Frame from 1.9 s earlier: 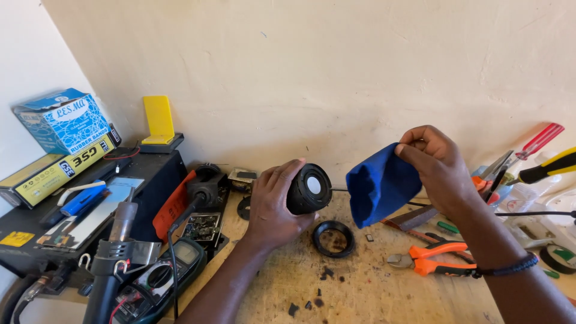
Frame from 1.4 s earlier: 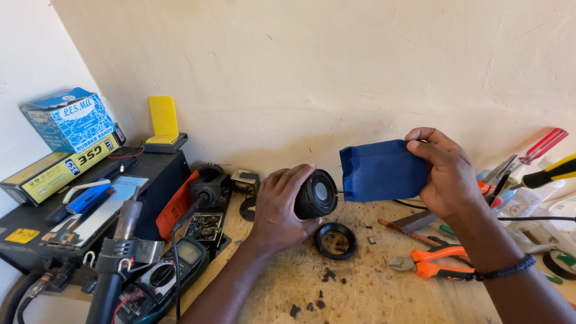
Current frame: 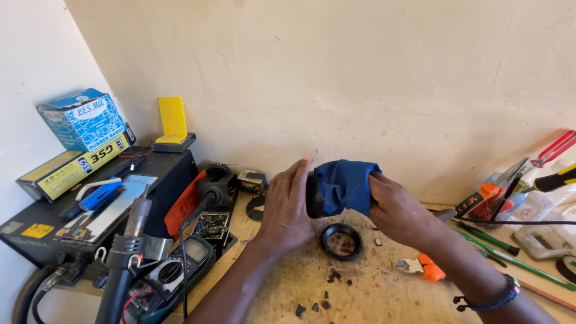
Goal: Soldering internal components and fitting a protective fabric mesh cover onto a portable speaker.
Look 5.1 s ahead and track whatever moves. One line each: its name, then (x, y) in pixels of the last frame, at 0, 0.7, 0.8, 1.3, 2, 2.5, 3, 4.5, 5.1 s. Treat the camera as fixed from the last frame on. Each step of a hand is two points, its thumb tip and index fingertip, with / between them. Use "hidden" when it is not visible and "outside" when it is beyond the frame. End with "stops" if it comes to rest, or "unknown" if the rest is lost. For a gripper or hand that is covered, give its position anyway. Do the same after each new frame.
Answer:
black cylindrical speaker body: (315, 195) (315, 203) (313, 202) (309, 205) (312, 187) (325, 201) (324, 203) (323, 183) (314, 193)
blue fabric mesh cover: (347, 185) (346, 194) (344, 199) (349, 190) (264, 168) (282, 165) (291, 166) (299, 162) (305, 159)
left hand: (325, 213)/(311, 154) (326, 216)/(325, 171) (329, 208)/(327, 179) (333, 206)/(316, 180) (323, 195)/(302, 164) (298, 180)/(298, 177) (307, 185)/(307, 187) (287, 172)/(300, 162) (321, 191)/(294, 155)
right hand: (366, 201)/(349, 187) (377, 198)/(368, 210) (379, 199)/(368, 213) (363, 195)/(362, 164) (302, 222)/(314, 171) (333, 246)/(313, 175) (346, 238)/(316, 176) (316, 210)/(334, 154) (340, 171)/(334, 157)

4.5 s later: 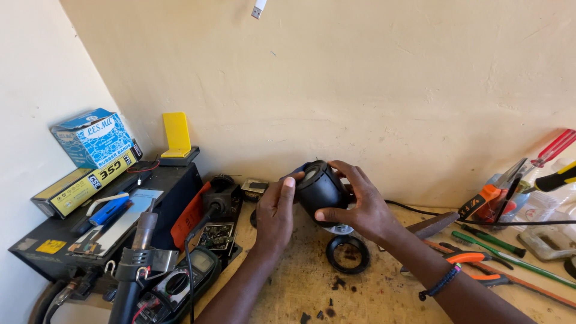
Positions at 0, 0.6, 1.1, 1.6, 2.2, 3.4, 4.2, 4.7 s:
black cylindrical speaker body: (322, 191) (313, 201) (319, 208) (312, 209) (312, 211) (314, 212) (323, 200) (317, 199)
blue fabric mesh cover: (299, 171) (304, 168) (318, 173) (310, 171) (311, 171) (309, 169) (318, 167) (316, 168)
black plastic ring: (347, 255) (347, 255) (351, 245) (357, 251) (357, 251) (357, 251) (372, 257) (374, 257)
left hand: (287, 181)/(300, 171) (320, 198)/(294, 164) (326, 206)/(297, 171) (317, 197)/(283, 170) (323, 198)/(290, 179) (313, 188)/(285, 176) (305, 182)/(296, 185) (292, 178)/(292, 174)
right hand: (316, 217)/(333, 161) (339, 178)/(333, 164) (347, 176)/(340, 178) (331, 193)/(334, 185) (335, 197)/(323, 192) (312, 203)/(332, 176) (313, 202)/(343, 173) (311, 214)/(341, 173)

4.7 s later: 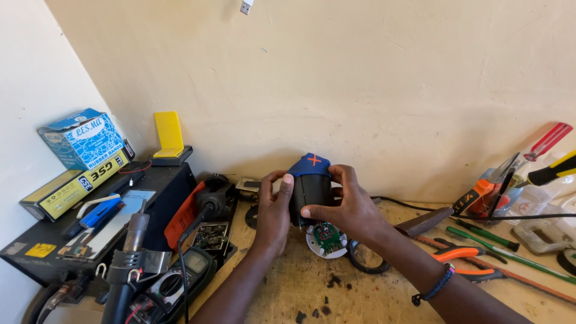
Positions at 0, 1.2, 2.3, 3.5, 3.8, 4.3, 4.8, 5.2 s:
black cylindrical speaker body: (311, 197) (308, 196) (310, 202) (312, 196) (311, 197) (320, 202) (325, 199) (318, 198)
blue fabric mesh cover: (310, 166) (308, 168) (311, 171) (321, 162) (321, 163) (332, 168) (337, 163) (335, 164)
black plastic ring: (368, 254) (378, 247) (383, 245) stops
left hand: (286, 176)/(286, 172) (299, 177)/(288, 178) (306, 177)/(292, 181) (323, 197)/(309, 173) (329, 198)/(321, 190) (333, 209)/(319, 179) (331, 202)/(333, 190) (343, 221)/(308, 183)
right hand: (305, 212)/(335, 170) (303, 206)/(329, 171) (327, 184)/(330, 178) (322, 165)/(320, 174) (316, 166)/(320, 175) (310, 179)/(317, 165) (314, 177)/(327, 158) (307, 185)/(326, 162)

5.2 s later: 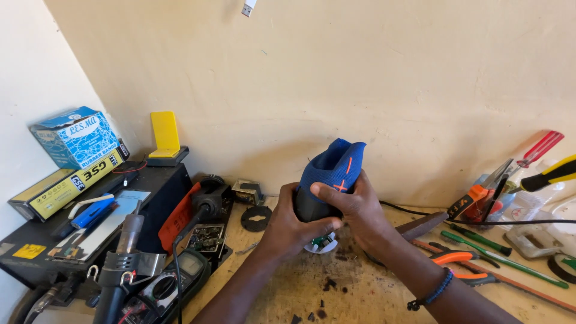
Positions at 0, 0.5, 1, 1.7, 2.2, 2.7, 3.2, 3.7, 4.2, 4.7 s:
black cylindrical speaker body: (317, 202) (321, 204) (322, 207) (323, 206) (323, 206) (316, 208) (324, 209) (321, 208) (322, 208) (327, 207)
left hand: (341, 225)/(307, 186) (335, 218)/(313, 186) (343, 221)/(331, 191) (344, 227)/(324, 186) (339, 226)/(313, 186) (341, 225)/(298, 176) (341, 235)/(305, 173) (340, 231)/(303, 173) (334, 226)/(309, 183) (336, 226)/(306, 161)
right hand: (306, 188)/(325, 166) (310, 185)/(324, 162) (312, 189)/(327, 164) (319, 185)/(327, 161) (316, 186)/(324, 163) (298, 199)/(334, 172) (307, 186)/(333, 159) (303, 192)/(329, 171) (311, 191)/(331, 164) (320, 164)/(327, 174)

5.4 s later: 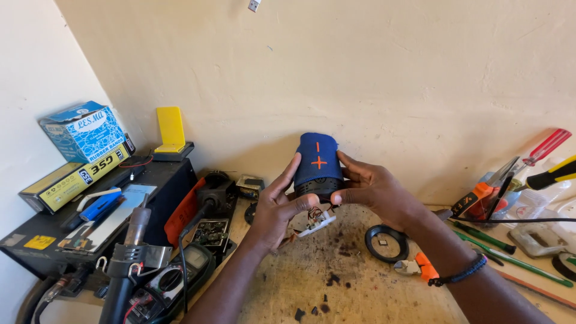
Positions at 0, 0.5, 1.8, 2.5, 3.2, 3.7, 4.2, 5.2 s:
black cylindrical speaker body: (318, 187) (315, 188) (316, 191) (317, 189) (309, 190) (300, 190) (310, 197) (312, 193)
blue fabric mesh cover: (318, 160) (314, 161) (315, 166) (318, 188) (309, 191) (295, 181) (305, 180) (308, 177)
left hand: (318, 198)/(298, 153) (319, 198)/(303, 160) (310, 196)/(296, 170) (336, 218)/(307, 165) (329, 216)/(304, 168) (293, 172)/(301, 173) (291, 171)/(318, 184) (317, 188)/(288, 173)
right hand: (332, 200)/(340, 150) (326, 197)/(328, 164) (328, 194)/(328, 171) (322, 203)/(337, 159) (324, 202)/(326, 158) (325, 201)/(323, 170) (339, 186)/(332, 185) (341, 189)/(334, 190)

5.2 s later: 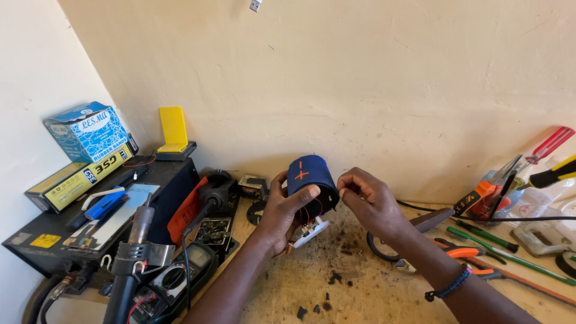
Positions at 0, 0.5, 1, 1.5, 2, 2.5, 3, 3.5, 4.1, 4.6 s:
black cylindrical speaker body: (315, 193) (321, 195) (324, 194) (323, 197) (327, 198) (324, 197) (322, 200) (318, 200) (325, 195) (324, 197)
blue fabric mesh cover: (311, 176) (314, 177) (318, 177) (317, 180) (320, 182) (318, 183) (318, 185) (315, 184) (319, 180) (319, 181)
left hand: (320, 188)/(291, 173) (322, 204)/(296, 170) (322, 197)/(300, 171) (326, 201)/(299, 169) (324, 201)/(301, 171) (326, 201)/(298, 171) (330, 202)/(301, 172) (326, 200)/(297, 170) (321, 193)/(298, 173) (321, 195)/(298, 173)
right hand: (344, 189)/(337, 189) (342, 184)/(340, 186) (343, 184)/(343, 189) (338, 190)/(343, 184) (345, 187)/(344, 190) (340, 191)/(346, 190) (337, 189)/(335, 186) (341, 189)/(330, 193) (346, 182)/(344, 180) (352, 183)/(343, 182)

